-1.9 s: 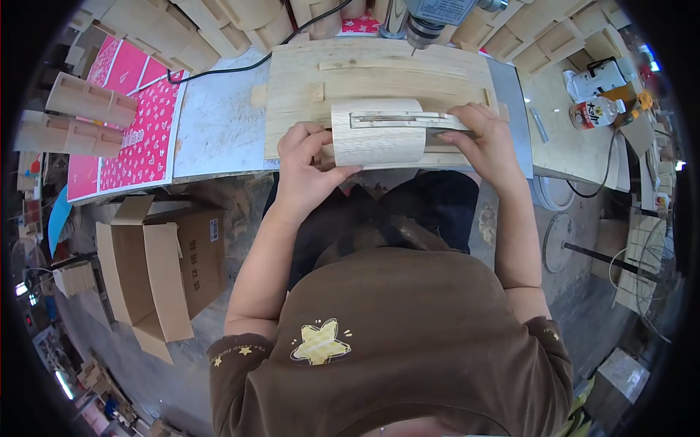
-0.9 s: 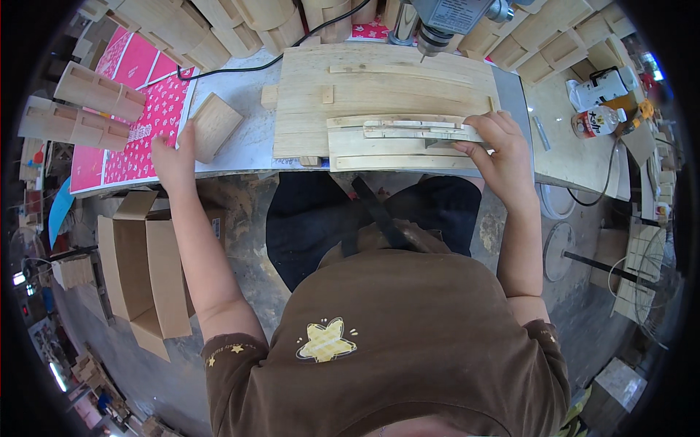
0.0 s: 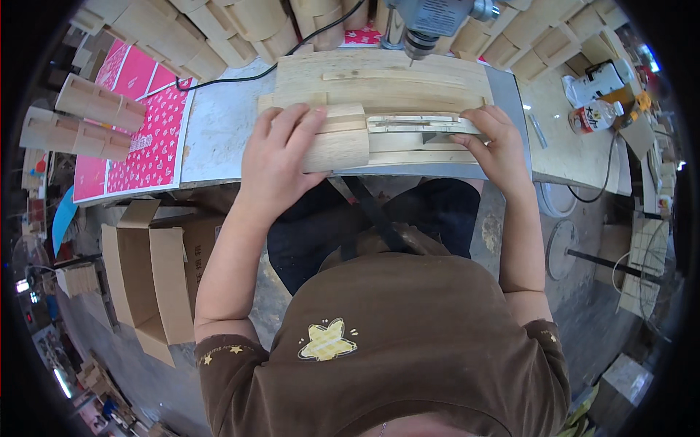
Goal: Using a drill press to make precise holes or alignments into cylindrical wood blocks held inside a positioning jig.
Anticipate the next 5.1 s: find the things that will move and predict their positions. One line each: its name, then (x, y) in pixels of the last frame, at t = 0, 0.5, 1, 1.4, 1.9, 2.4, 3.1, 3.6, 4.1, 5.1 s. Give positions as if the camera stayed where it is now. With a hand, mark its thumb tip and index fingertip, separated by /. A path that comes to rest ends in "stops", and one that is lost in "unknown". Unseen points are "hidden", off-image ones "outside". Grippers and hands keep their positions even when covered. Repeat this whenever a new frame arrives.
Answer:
slotted cylindrical wood block: (328, 137) (354, 135) (385, 139) (384, 144) (382, 142) (381, 141) (391, 85) (391, 87) (390, 87) (418, 89)
wooden positioning jig: (410, 137) (427, 136) (431, 141) (431, 142) (430, 143) (430, 142) (432, 90) (436, 94) (435, 93) (460, 95)
left hand: (311, 166)/(316, 109) (338, 172)/(354, 111) (378, 145)/(363, 110) (373, 126)/(366, 118) (323, 104)/(323, 94) (369, 130)/(357, 105) (367, 123)/(354, 89) (368, 122)/(355, 91) (365, 123)/(351, 92) (391, 121)/(381, 91)
right hand: (461, 138)/(467, 118) (466, 134)/(469, 114) (442, 145)/(450, 125) unknown

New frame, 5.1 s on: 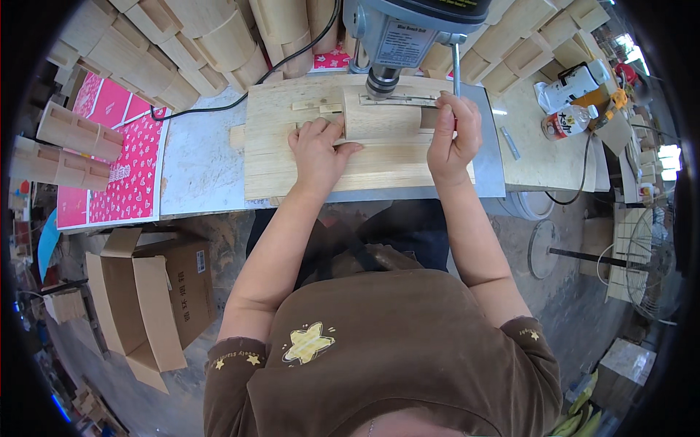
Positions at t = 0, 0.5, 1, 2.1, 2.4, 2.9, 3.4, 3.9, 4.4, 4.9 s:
slotted cylindrical wood block: (382, 114) (384, 113) (325, 135) (366, 110) (348, 112) (346, 115) (347, 114) (374, 112) (381, 113) (372, 110)
wooden positioning jig: (423, 116) (425, 118) (399, 130) (410, 113) (393, 114) (391, 116) (391, 115) (417, 114) (423, 116) (415, 111)
metal drill press feed lever: (456, 69) hidden hidden hidden hidden (464, 50) (474, 52) (462, 47) (460, 72) hidden
left hand: (356, 147)/(345, 118) (366, 144)/(349, 117) (312, 161)/(298, 141) (354, 152)/(327, 112) (334, 153)/(312, 118) (332, 152)/(312, 118) (331, 154)/(310, 120) (357, 148)/(339, 115) (360, 150)/(344, 116) (357, 142)/(341, 119)
right hand: (443, 105)/(442, 97) outside (432, 128)/(436, 111) (420, 117)/(422, 94) (474, 65)/(487, 48) (492, 67)/(484, 61) (496, 49)/(483, 50) (491, 48)/(489, 63) (461, 101)/(458, 101) (460, 24)/(461, 7)

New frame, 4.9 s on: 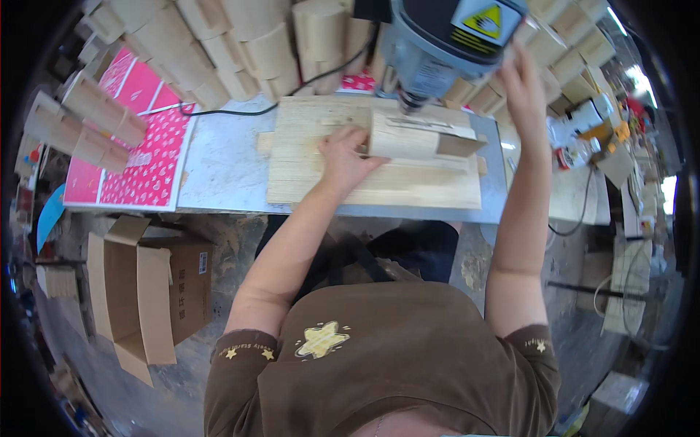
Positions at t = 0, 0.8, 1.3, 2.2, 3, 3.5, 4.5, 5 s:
slotted cylindrical wood block: (405, 134) (87, 92) (72, 60) hidden (69, 71) stops
wooden positioning jig: (442, 141) (407, 205) (413, 212) (364, 215) (362, 244) (371, 245) (390, 228) (408, 228)
left hand: (385, 162)/(373, 139) (87, 99)/(74, 90) (65, 56)/(63, 55) (165, 38)/(162, 16) (303, 237)/(311, 229) (320, 234)/(324, 224) (360, 229)/(351, 227) (382, 221)/(370, 239)
right hand: (492, 66)/(494, 50) (458, 218)/(464, 202) (459, 228)/(466, 212) (432, 228)/(437, 207) (422, 244)/(425, 223) (428, 246)/(429, 225) (442, 223)/(442, 205) (456, 221)/(455, 201)

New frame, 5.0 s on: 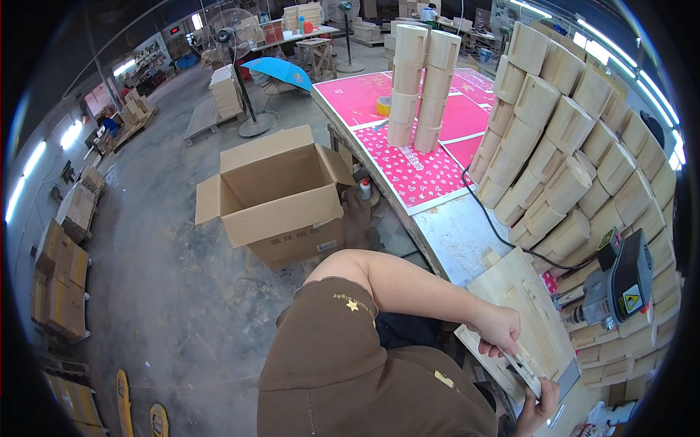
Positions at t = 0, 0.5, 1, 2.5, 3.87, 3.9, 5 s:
wooden positioning jig: (512, 369) (513, 376) (514, 380) (508, 385) (509, 401) (510, 400) (522, 372)
left hand: (512, 352)/(496, 355) (512, 366)/(499, 368) (510, 367)/(497, 365) (504, 374)/(493, 375) (518, 327)/(523, 312) (514, 318)/(516, 301) (534, 221)/(532, 192)
right hand: (529, 390)/(541, 378) (529, 390)/(539, 377) (531, 397)/(541, 386) (527, 399)/(542, 384) (516, 436)/(531, 429) (517, 436)/(531, 428) (532, 406)/(545, 397)

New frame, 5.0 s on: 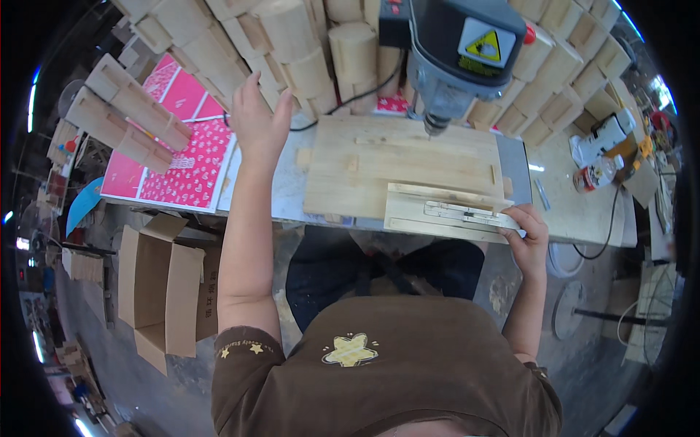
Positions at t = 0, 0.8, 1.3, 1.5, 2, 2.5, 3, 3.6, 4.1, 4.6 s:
wooden positioning jig: (451, 214) (441, 208) (438, 199) (439, 199) (444, 196) (455, 174) (443, 160) (439, 160) (443, 161) (463, 163)
slotted cylindrical wood block: (288, 28) (300, 55) (373, 196) (371, 193) (403, 192) (421, 168) (407, 155) (402, 156) (405, 156) (428, 157)
metal drill press feed lever: hidden hidden hidden hidden hidden hidden hidden (513, 94) (492, 123) hidden
left hand: (290, 93)/(260, 75) (290, 61)/(262, 46) (368, 187)/(371, 169) (369, 182)/(373, 167) (360, 159)/(355, 148) (409, 210)/(385, 166) (386, 186)/(375, 156) (385, 185)/(376, 155) (385, 185)/(377, 157) (407, 185)/(398, 155)
right hand: (500, 230)/(504, 213) (486, 216)/(488, 199) (481, 197)/(482, 181) (481, 196)/(481, 181) (473, 200)/(474, 183) (457, 184)/(491, 155) (454, 168)/(484, 135) (528, 76)/(529, 82) (484, 149)/(482, 145) (518, 17)/(521, 30)

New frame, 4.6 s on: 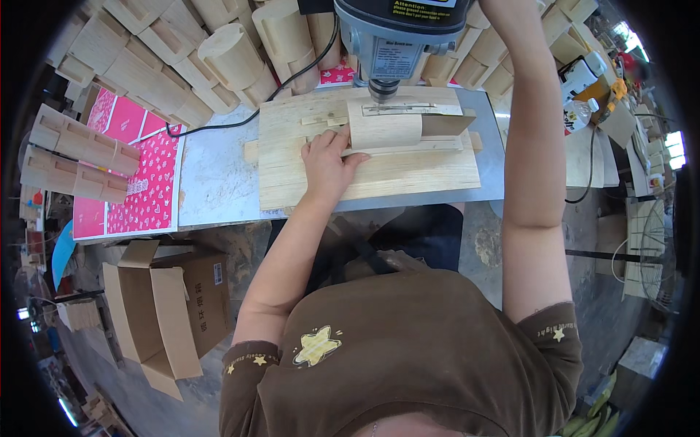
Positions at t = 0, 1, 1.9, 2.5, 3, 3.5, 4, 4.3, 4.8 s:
wooden positioning jig: (424, 125) (429, 124) (384, 171) (422, 153) (401, 124) (396, 125) (400, 125) (427, 124) (426, 125)
slotted cylindrical wood block: (385, 125) (390, 122) (287, 184) (382, 150) (360, 125) (354, 128) (360, 127) (387, 123) (386, 125)
metal drill press feed lever: hidden hidden hidden hidden hidden (463, 45) (458, 71) (455, 74) (451, 77)
left hand: (367, 157)/(352, 128) (370, 156)/(356, 129) (261, 175)/(260, 194) (373, 191)/(347, 152) (347, 162)/(328, 130) (344, 161)/(326, 132) (345, 161)/(328, 132) (365, 156)/(348, 127) (369, 157)/(352, 131)
right hand: outside outside (428, 163)/(429, 143) (436, 152)/(439, 131) (434, 102)/(438, 82) (486, 24)/(486, 29) (466, 97)/(461, 94) outside (444, 111)/(440, 107)

